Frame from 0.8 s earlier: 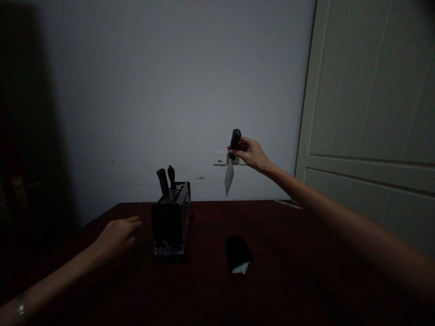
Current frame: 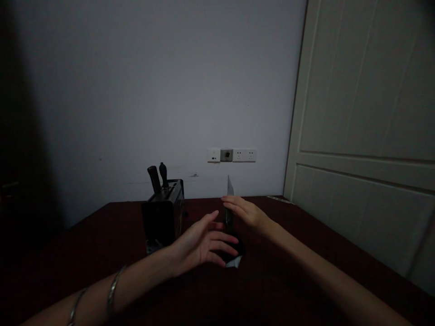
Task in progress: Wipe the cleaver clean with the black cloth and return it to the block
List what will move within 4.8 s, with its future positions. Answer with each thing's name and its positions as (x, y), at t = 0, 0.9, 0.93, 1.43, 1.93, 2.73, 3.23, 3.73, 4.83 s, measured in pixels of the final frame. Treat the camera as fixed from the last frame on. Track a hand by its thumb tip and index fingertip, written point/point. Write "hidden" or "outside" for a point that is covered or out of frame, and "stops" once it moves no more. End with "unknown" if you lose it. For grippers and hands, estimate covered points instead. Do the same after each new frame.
steel cleaver with black handle: (230, 197) (230, 212) (230, 212) (230, 210) (231, 209) (235, 196) (236, 211) (236, 217) (239, 218)
black cloth: (237, 251) (237, 251) (237, 251) (237, 251) (237, 251) (237, 251) (233, 229) (230, 216) (235, 184)
left hand: (216, 211)/(228, 228) (234, 226)/(238, 239) (234, 226)/(239, 239) (240, 235)/(242, 244) (244, 244)/(243, 254) (237, 250)/(240, 256) unknown
right hand: (235, 214)/(222, 207) (238, 219)/(233, 201) (240, 216)/(237, 201) (237, 210)/(228, 230) (231, 209)/(222, 226) (240, 197)/(237, 213) (245, 213)/(244, 225) (246, 216)/(247, 232) (244, 217)/(248, 233)

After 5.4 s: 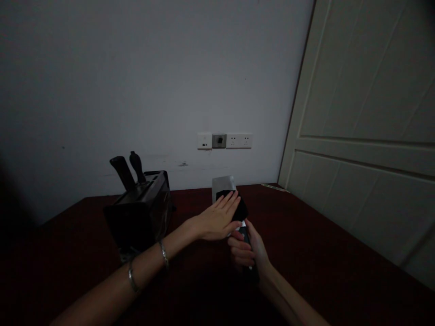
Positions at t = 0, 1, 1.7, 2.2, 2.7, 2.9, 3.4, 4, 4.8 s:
black cloth: (235, 205) (235, 197) (242, 201) (229, 183) (235, 200) (225, 183) (232, 198) (229, 186) (243, 199)
left hand: (240, 223)/(240, 199) (243, 213)/(239, 192) (248, 219)/(246, 193) (236, 197)/(233, 177) (241, 218)/(239, 191) (231, 200)/(228, 179) (236, 215)/(235, 190) (238, 201)/(233, 180) (250, 214)/(245, 190)

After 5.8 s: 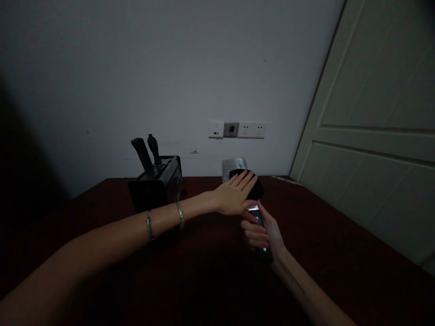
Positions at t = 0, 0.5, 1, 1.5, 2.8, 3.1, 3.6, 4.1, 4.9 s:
steel cleaver with black handle: (251, 206) (247, 206) (240, 204) (253, 205) (245, 201) (253, 207) (241, 202) (236, 171) (241, 201)
black cloth: (252, 186) (250, 180) (239, 164) (249, 186) (237, 168) (253, 188) (240, 165) (259, 191) (235, 160)
left hand: (257, 202)/(256, 178) (258, 193)/(252, 172) (249, 175)/(242, 160) (255, 201)/(253, 178) (244, 183)/(240, 164) (257, 207)/(257, 182) (249, 179)/(243, 161) (266, 210)/(262, 184) (241, 171)/(237, 154)

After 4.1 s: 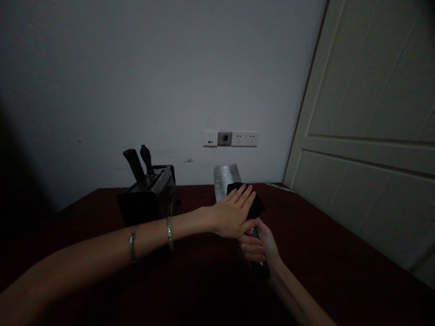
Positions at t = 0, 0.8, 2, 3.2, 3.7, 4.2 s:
steel cleaver with black handle: (228, 181) (234, 212) (247, 216) (240, 204) (241, 206) (238, 209)
black cloth: (251, 201) (229, 170) (242, 197) (208, 159) hidden hidden
left hand: (259, 221)/(255, 194) (235, 181)/(231, 164) (244, 214)/(245, 188) (213, 158)/(212, 162) unknown
right hand: (250, 215)/(257, 235) (244, 211)/(250, 234) (249, 212)/(254, 233) (252, 209)/(256, 234) (252, 208)/(254, 230) (248, 210)/(248, 231)

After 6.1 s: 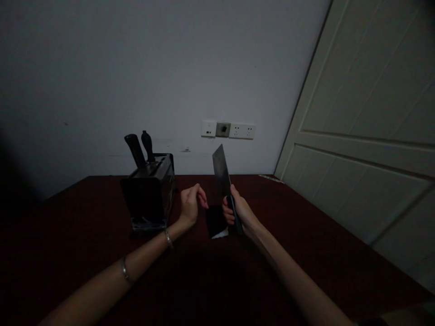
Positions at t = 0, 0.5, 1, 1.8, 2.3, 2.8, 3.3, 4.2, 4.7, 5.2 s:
steel cleaver with black handle: (225, 185) (227, 186) (228, 185) (221, 187) (217, 187) (218, 184) (214, 182) (206, 191) (209, 199) (211, 187)
black cloth: (217, 221) (217, 221) (217, 221) (217, 221) (217, 221) (217, 221) (217, 221) (226, 196) (214, 166) (204, 194)
left hand: (199, 185)/(206, 199) (199, 180)/(207, 197) (218, 188)/(222, 207) (216, 197)/(225, 201) (216, 191)/(228, 203) (215, 190)/(225, 210) (205, 181)/(212, 202) (197, 195)/(196, 212) (201, 203)/(200, 222) (201, 205)/(200, 221)
right hand: (231, 185)/(226, 203) (231, 186)/(224, 202) (231, 185)/(220, 199) (221, 189)/(212, 203) (217, 193)/(209, 206) unknown

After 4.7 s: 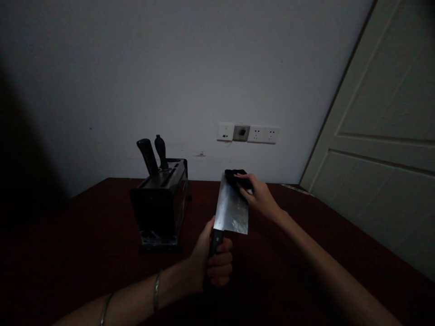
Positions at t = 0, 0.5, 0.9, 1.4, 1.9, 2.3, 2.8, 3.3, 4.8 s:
steel cleaver with black handle: (228, 218) (230, 202) (233, 225) (235, 229) (233, 229) (233, 200) (233, 222) (238, 228) (240, 235)
black cloth: (237, 180) (227, 218) (239, 190) (244, 189) (241, 210) (238, 231) (252, 199) (255, 191) (247, 192)
left hand: (218, 221)/(218, 250) (218, 223)/(218, 248) (220, 226)/(221, 256) (222, 227)/(222, 259) (223, 227)/(222, 260) (218, 223)/(219, 250) (221, 223)/(220, 254) (225, 228)/(223, 263) (225, 234)/(227, 272)
right hand: (241, 187)/(238, 176) (233, 237)/(220, 220) (239, 199)/(232, 189) (241, 196)/(234, 185) (238, 214)/(230, 201) (231, 232)/(222, 216) (248, 201)/(242, 195) (254, 189)/(252, 191) (245, 196)/(237, 188)

